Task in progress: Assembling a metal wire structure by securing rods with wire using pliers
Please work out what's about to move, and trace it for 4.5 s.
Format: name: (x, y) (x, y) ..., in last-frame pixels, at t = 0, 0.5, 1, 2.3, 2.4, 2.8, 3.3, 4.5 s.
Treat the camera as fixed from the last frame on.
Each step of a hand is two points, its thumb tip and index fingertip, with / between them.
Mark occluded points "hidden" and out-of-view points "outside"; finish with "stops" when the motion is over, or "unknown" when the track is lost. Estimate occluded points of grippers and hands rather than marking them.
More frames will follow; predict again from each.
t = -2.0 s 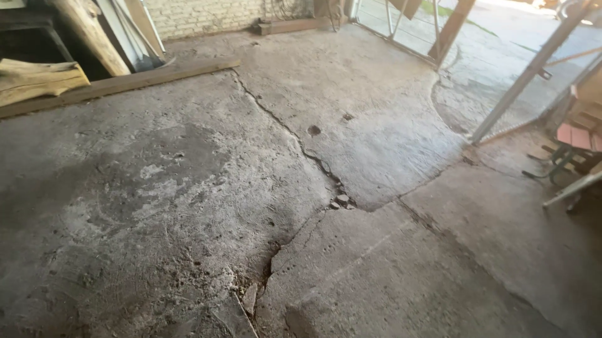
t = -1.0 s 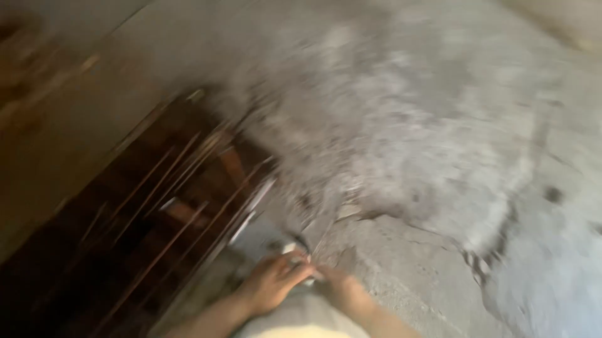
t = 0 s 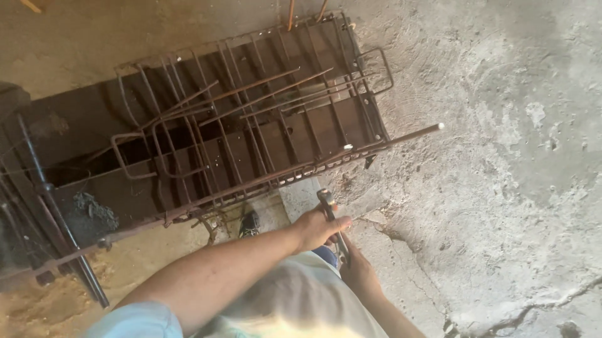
steel end-cutting pliers: (334, 225) (326, 211) (324, 207) (321, 220) (322, 219) (323, 221) (317, 223) (318, 210)
left hand: (351, 218)/(340, 221) (341, 197)/(330, 216) (338, 193)/(323, 210) (321, 213)/(312, 202) (312, 223)/(307, 200) (277, 214)/(272, 175) (260, 193)/(259, 177) (262, 193)/(261, 172)
right hand: (346, 263)/(342, 232) (334, 245)/(327, 216) (324, 233)/(323, 221) (320, 239)/(312, 249) (320, 239)/(311, 247) (322, 239)/(313, 252) (314, 241)/(303, 254) (315, 229)/(317, 214)

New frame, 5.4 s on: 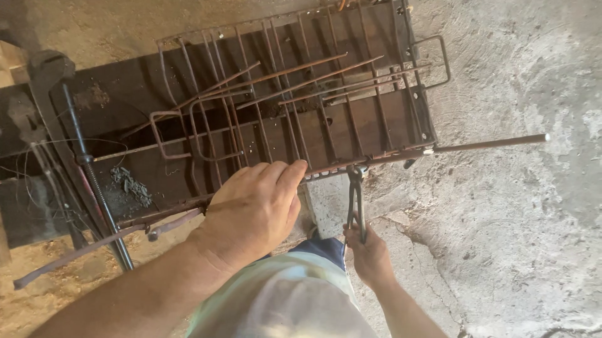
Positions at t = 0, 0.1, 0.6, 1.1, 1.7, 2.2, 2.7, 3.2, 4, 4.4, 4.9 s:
steel end-cutting pliers: (357, 205) (356, 206) (351, 215) (347, 222) (337, 224) (332, 220) (353, 223) (362, 225) (366, 223) (376, 229) (353, 232)
left hand: (291, 192)/(302, 168) (292, 194)/(302, 167) (292, 194)/(300, 167) (293, 195)/(305, 171) (298, 201)/(304, 175) (294, 203)/(305, 177) (313, 203)/(318, 159) (355, 252)/(353, 231) (381, 196)/(381, 219) (392, 200)/(380, 214) (368, 227)/(355, 234)
right hand: (349, 230)/(355, 216) (350, 230)/(355, 216) (343, 235)/(337, 230) (335, 242)/(331, 243) (321, 240)/(320, 242) (310, 235)/(309, 238) (346, 247)/(339, 242) (366, 251)/(343, 254) (361, 280)/(371, 232) (373, 286)/(361, 262) (366, 282)/(346, 265)

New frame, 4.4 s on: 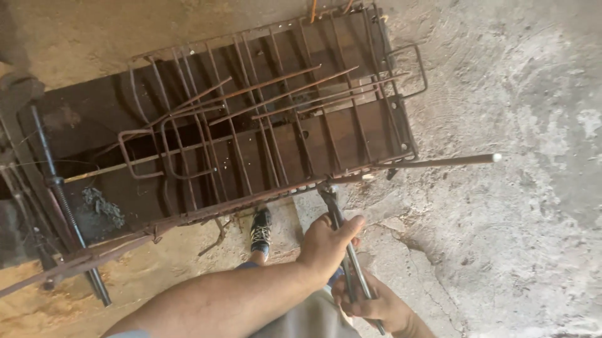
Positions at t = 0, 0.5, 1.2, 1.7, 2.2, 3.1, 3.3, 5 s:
steel end-cutting pliers: (348, 249) (332, 247) (254, 255) (240, 253) (242, 257) (243, 258) (242, 260) (125, 205)
left hand: (361, 219)/(351, 233) (340, 246)/(327, 254) (251, 275)/(247, 272) (229, 275)/(229, 268) (231, 280)/(228, 277) (230, 284)/(228, 279) (231, 286)/(228, 281) (87, 194)/(83, 188)
right hand: (346, 310)/(335, 283) (344, 302)/(325, 283) (307, 200)/(309, 185) (289, 199)/(291, 186) (293, 198)/(292, 187) (300, 185)/(303, 182) (297, 189)/(302, 182) unknown

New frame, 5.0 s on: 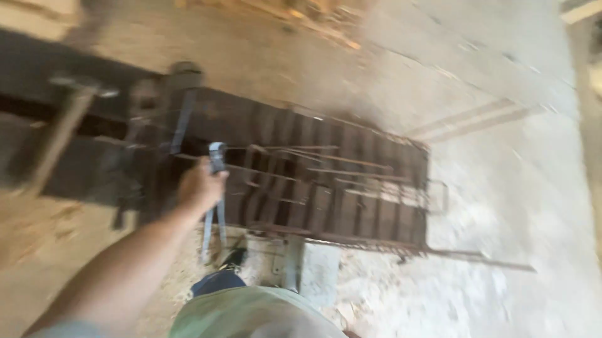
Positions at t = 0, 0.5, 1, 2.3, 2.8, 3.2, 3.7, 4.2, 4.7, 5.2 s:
short rusty metal rod: hidden hidden hidden (395, 195) (378, 191) (400, 199) (474, 242) (458, 301) (458, 248) (434, 239)
left hand: (225, 174)/(214, 166) (230, 170)/(220, 161) (226, 196)/(217, 186) unknown

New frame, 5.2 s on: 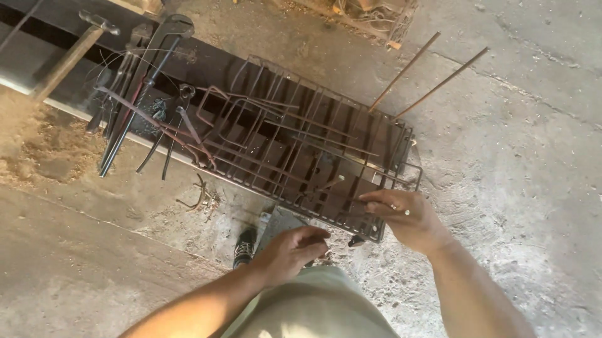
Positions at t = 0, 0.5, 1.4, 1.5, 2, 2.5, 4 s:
short rusty metal rod: (362, 203) (359, 210) (371, 214) (373, 215) (383, 218) (373, 221) (373, 212)
left hand: (322, 247)/(330, 239) (337, 215)/(343, 209) (352, 200)/(358, 202) (352, 200)/(358, 200) (359, 206)/(367, 205) (351, 206)/(359, 203) (384, 211)/(383, 213)
right hand: (370, 210)/(360, 202) (369, 210)/(358, 203) (428, 219)/(421, 203) (436, 230)/(427, 217) (393, 252)/(375, 255) (373, 271)/(362, 255) (408, 223)/(403, 213)

